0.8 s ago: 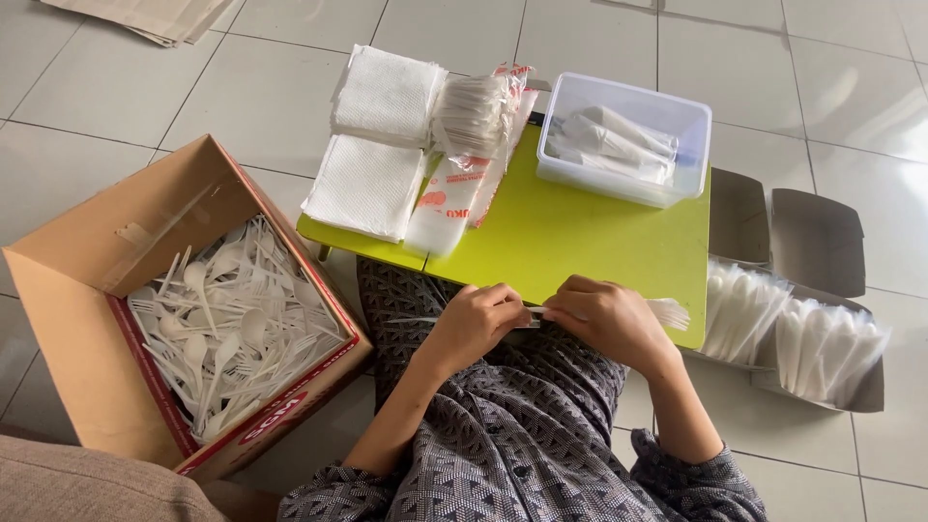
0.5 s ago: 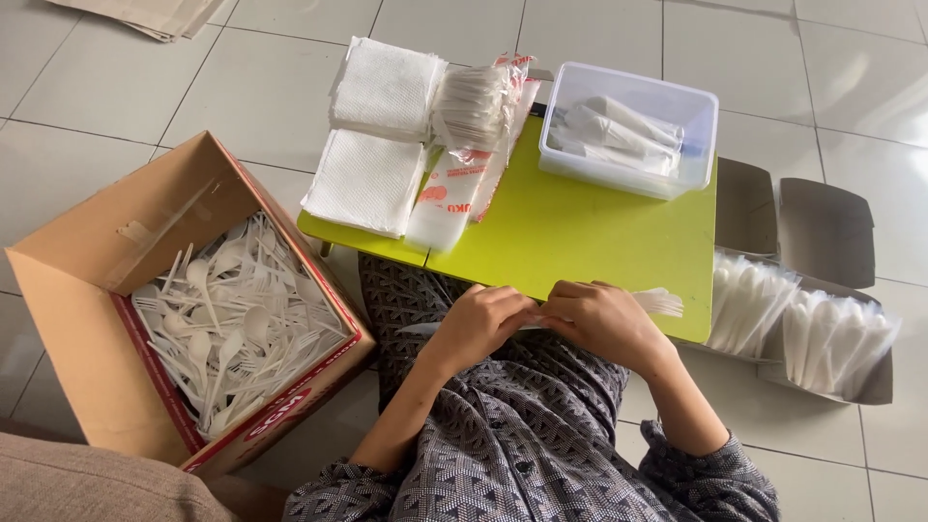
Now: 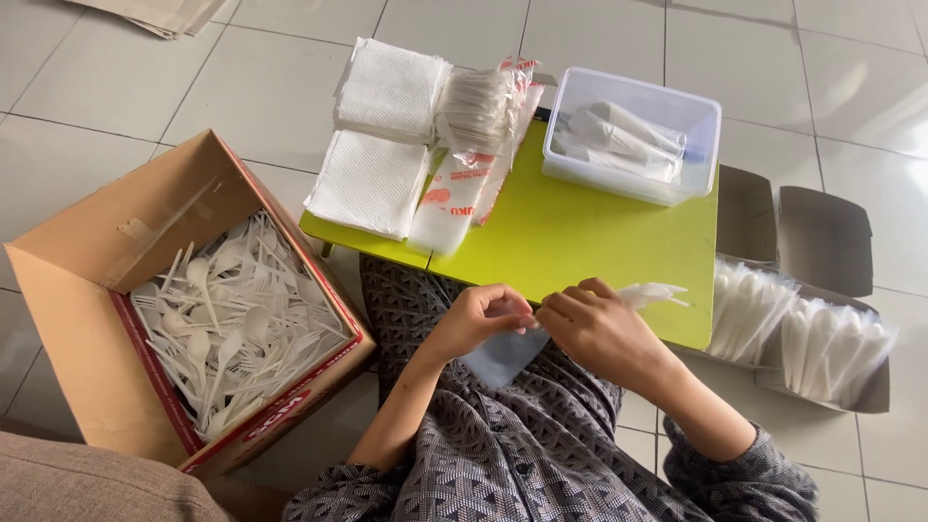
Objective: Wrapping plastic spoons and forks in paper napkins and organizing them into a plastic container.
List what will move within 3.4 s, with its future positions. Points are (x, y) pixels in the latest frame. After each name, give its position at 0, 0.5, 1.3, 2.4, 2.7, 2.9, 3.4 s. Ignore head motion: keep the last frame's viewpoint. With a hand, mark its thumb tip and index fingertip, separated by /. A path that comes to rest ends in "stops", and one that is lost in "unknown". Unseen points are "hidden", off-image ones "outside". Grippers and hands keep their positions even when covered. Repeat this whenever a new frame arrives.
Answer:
napkin-wrapped plastic spoon and fork: (626, 300) (574, 268) (556, 285) (601, 197) (623, 144) (615, 147) (602, 156)
clear plastic sleeve: (505, 355) (513, 351) (534, 347) (590, 184) (620, 135) (616, 133) (602, 149)
left hand: (534, 320)/(531, 312) (517, 313)/(524, 312) (538, 321)/(544, 311) (571, 172)/(557, 145) (593, 119)/(586, 118) (595, 114)/(586, 119) (575, 127)/(574, 119)
right hand: (547, 320)/(552, 321) (531, 305)/(522, 286) (589, 275)/(593, 251) (631, 215)/(631, 207) (668, 151)/(662, 145) (664, 151)/(655, 151) (652, 179)/(647, 160)

